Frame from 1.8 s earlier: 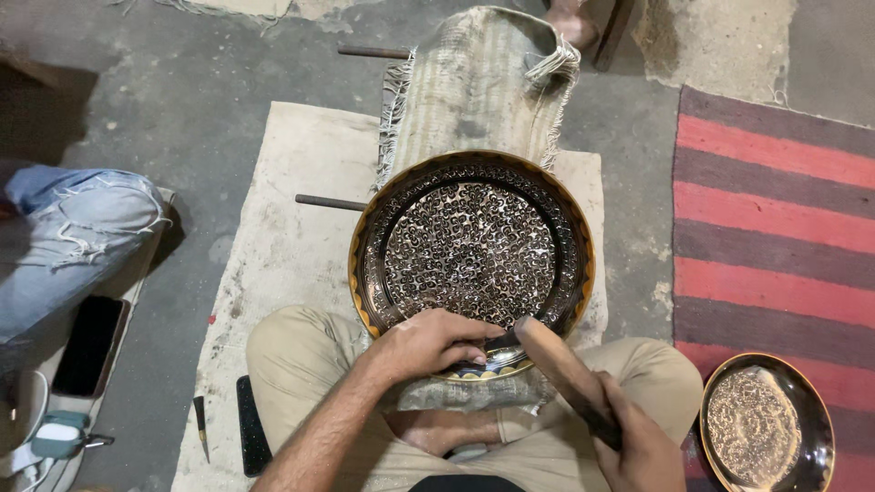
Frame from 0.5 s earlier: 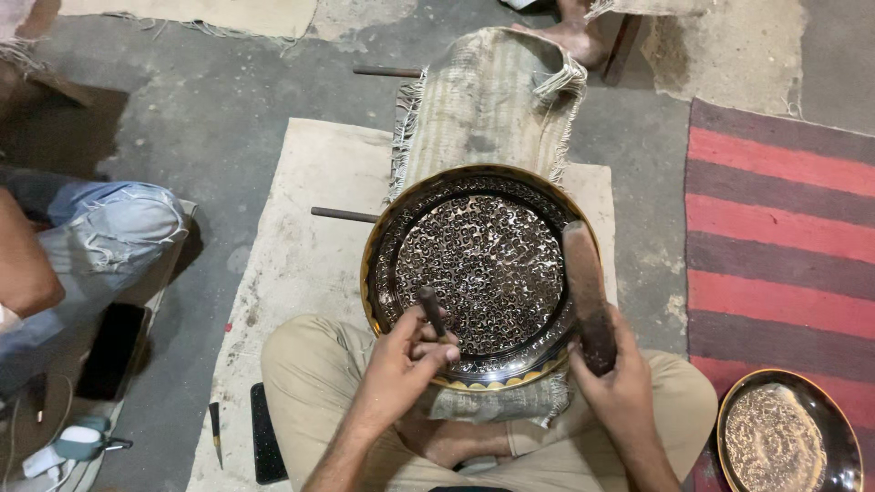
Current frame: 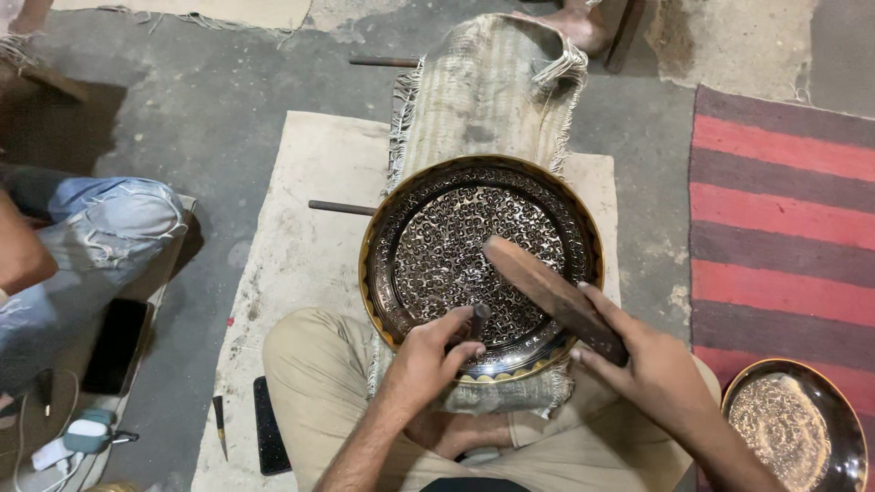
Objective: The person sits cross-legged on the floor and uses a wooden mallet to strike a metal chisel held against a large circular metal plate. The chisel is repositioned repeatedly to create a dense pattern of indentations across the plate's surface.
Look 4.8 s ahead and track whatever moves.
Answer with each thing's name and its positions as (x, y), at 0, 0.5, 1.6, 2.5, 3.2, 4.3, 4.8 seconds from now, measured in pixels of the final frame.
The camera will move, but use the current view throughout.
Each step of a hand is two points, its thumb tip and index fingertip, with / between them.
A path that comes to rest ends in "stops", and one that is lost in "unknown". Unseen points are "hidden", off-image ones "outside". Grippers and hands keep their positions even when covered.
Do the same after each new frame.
wooden mallet stick: (558, 301) (536, 281) (551, 312) (636, 286) (588, 277) (537, 278) (542, 284)
dark metal chisel: (477, 323) (476, 316) (480, 322) (480, 319) (445, 329) stops
left hand: (481, 345)/(470, 309) (482, 344)/(472, 306) (482, 346)/(474, 308) (484, 342)/(475, 305) (467, 342)/(443, 316) stops
right hand: (575, 356)/(588, 283) (565, 337)/(567, 264) (593, 354)/(580, 291) (607, 339)/(627, 281) (612, 289)/(565, 247) (580, 302)/(532, 241) (588, 318)/(544, 250)

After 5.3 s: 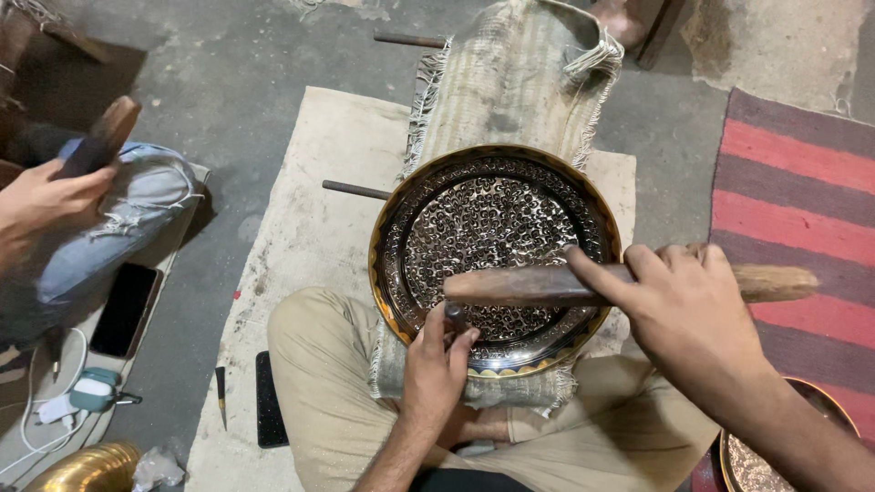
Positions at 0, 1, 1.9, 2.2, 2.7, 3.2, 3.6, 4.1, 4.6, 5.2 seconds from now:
wooden mallet stick: (611, 283) (603, 296) (548, 307) (568, 296) (572, 310) (599, 323) (575, 341) (600, 330) (582, 331) (576, 348)
dark metal chisel: (453, 320) (493, 312) (484, 313) (497, 310) (500, 313) (504, 315) (500, 321) (509, 322) (512, 325) (507, 329)
left hand: (470, 335)/(448, 303) (496, 343)/(497, 302) (494, 336)/(489, 309) (496, 337)/(501, 296) (497, 338)/(501, 294) (497, 342)/(507, 302) (494, 343)/(507, 304) (496, 342)/(512, 309) stops
right hand: (638, 293)/(578, 248) (581, 359)/(610, 317) (593, 351)/(581, 287) (595, 348)/(602, 281) (600, 367)/(607, 300) (600, 380)/(624, 318) (617, 396)/(612, 338) (601, 392)/(629, 324) (604, 387)/(618, 328) (606, 405)/(617, 349)

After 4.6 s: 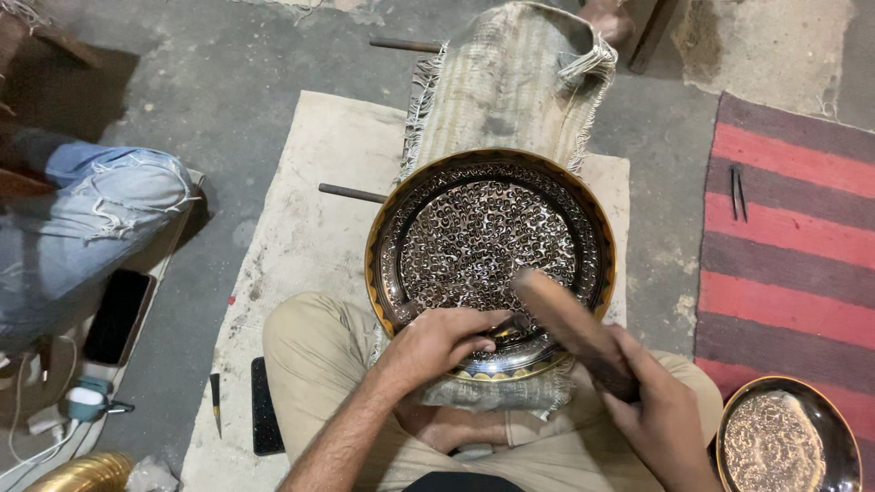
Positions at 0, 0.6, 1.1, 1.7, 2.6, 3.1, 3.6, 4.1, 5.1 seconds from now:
wooden mallet stick: (578, 333) (573, 350) (575, 360) (606, 388) (590, 339) (570, 348) (611, 326) (568, 323) (558, 335)
dark metal chisel: (509, 328) (504, 332) (507, 335) (498, 322) (502, 326) (496, 319) (495, 317) (494, 318) (497, 328)
left hand: (494, 347)/(510, 313) (493, 346)/(508, 316) (494, 349)/(512, 318) (480, 354)/(498, 313) (482, 350)/(500, 318) (480, 344)/(493, 309) (479, 345)/(494, 309) (478, 345)/(492, 307) (477, 347)/(494, 319)
right hand: (601, 389)/(614, 330) (602, 406)/(613, 350) (605, 420)/(614, 362) (590, 448)/(627, 389) (580, 401)/(612, 347) (594, 404)/(611, 351) (574, 382)/(605, 346) (581, 384)/(599, 323) (603, 395)/(604, 332)

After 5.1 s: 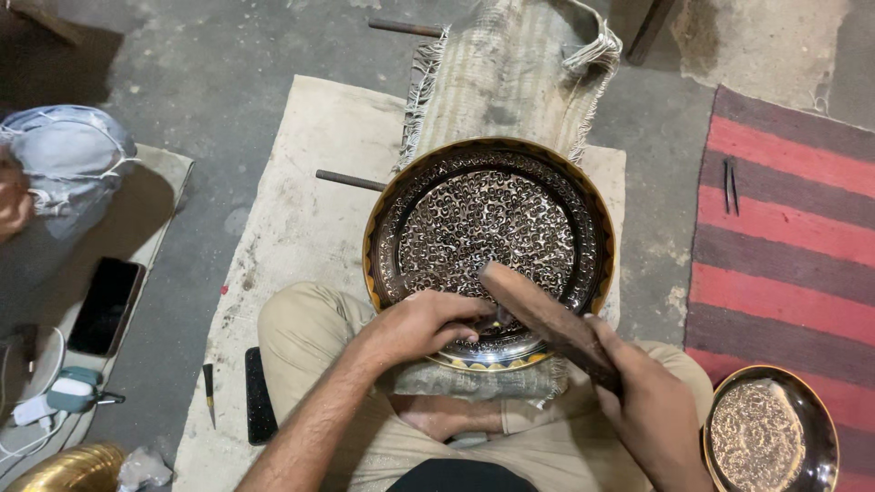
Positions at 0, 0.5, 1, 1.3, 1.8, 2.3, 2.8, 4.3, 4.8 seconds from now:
wooden mallet stick: (554, 325) (567, 303) (646, 286) (584, 280) (541, 310) (541, 322) (571, 306) (542, 321) (582, 328)
dark metal chisel: (494, 318) (489, 300) (491, 305) (492, 304) (485, 309) (486, 311) (498, 308) (487, 315) (493, 307)
left hand: (474, 337)/(491, 309) (483, 332)/(486, 287) (483, 332)/(491, 293) (483, 333)/(492, 292) (483, 334)/(488, 300) (484, 335)/(492, 306) (489, 335)/(496, 294) (486, 335)/(492, 304) (487, 340)/(488, 304)
right hand: (597, 384)/(599, 322) (551, 366)/(583, 316) (588, 346)/(619, 312) (574, 348)/(597, 294) (586, 362)/(590, 309) (595, 374)/(590, 322) (596, 366)/(615, 313) (590, 373)/(592, 321) (608, 388)/(624, 339)

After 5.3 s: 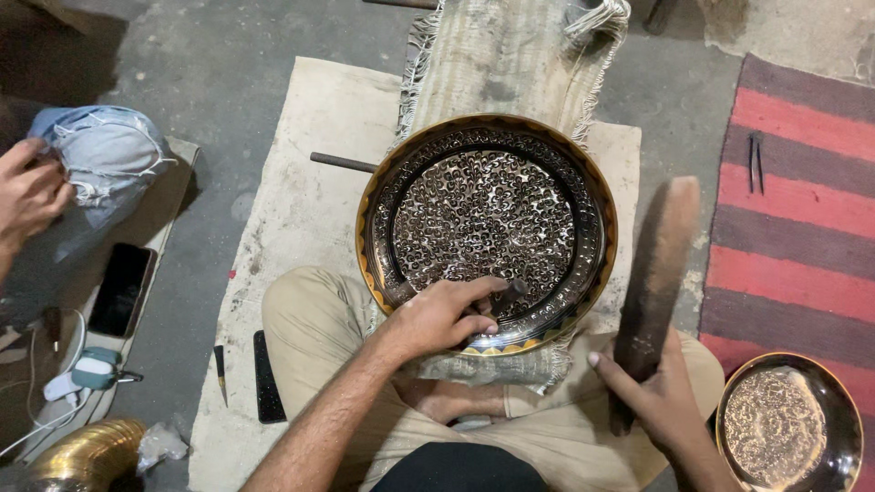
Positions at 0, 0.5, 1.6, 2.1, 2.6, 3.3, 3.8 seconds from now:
wooden mallet stick: (652, 298) (562, 303) (575, 310) (617, 300) (587, 323) (580, 338) (577, 345)
dark metal chisel: (509, 294) (505, 299) (507, 302) (513, 300) (513, 305) (511, 313) (507, 315)
left hand: (494, 328)/(507, 285) (495, 328)/(507, 287) (495, 326)/(511, 289) (495, 328)/(512, 291) (495, 330)/(513, 294) (493, 333)/(514, 302) (490, 335)/(512, 303)
right hand: (603, 358)/(634, 329) (598, 358)/(605, 307) (610, 368)/(617, 317) (607, 367)/(632, 316) (603, 388)/(621, 335) (597, 400)/(616, 351) (600, 409)/(621, 357)

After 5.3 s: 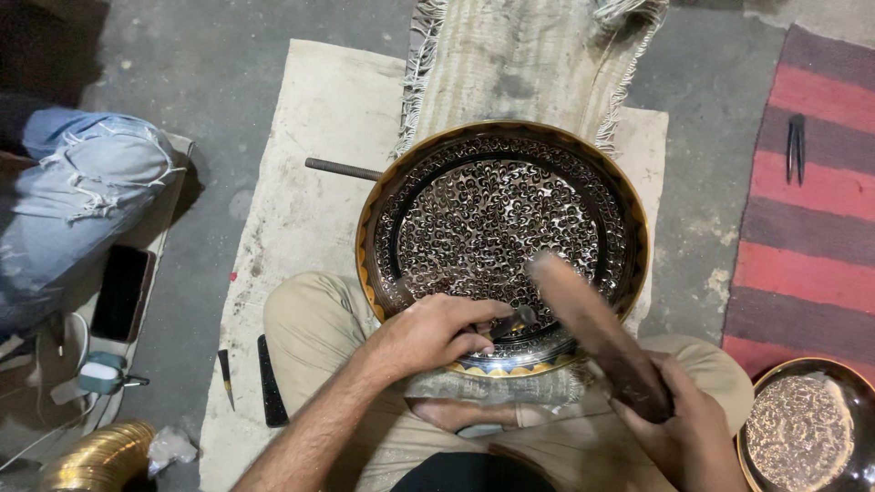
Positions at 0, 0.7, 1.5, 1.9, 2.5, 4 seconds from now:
wooden mallet stick: (602, 335) (593, 356) (620, 364) (642, 366) (635, 368) (593, 318)
right hand: (613, 399)/(634, 355) (616, 413)/(636, 380) (607, 416)/(624, 386) (606, 412)/(629, 388) (603, 416)/(622, 390) (632, 375)/(641, 329)

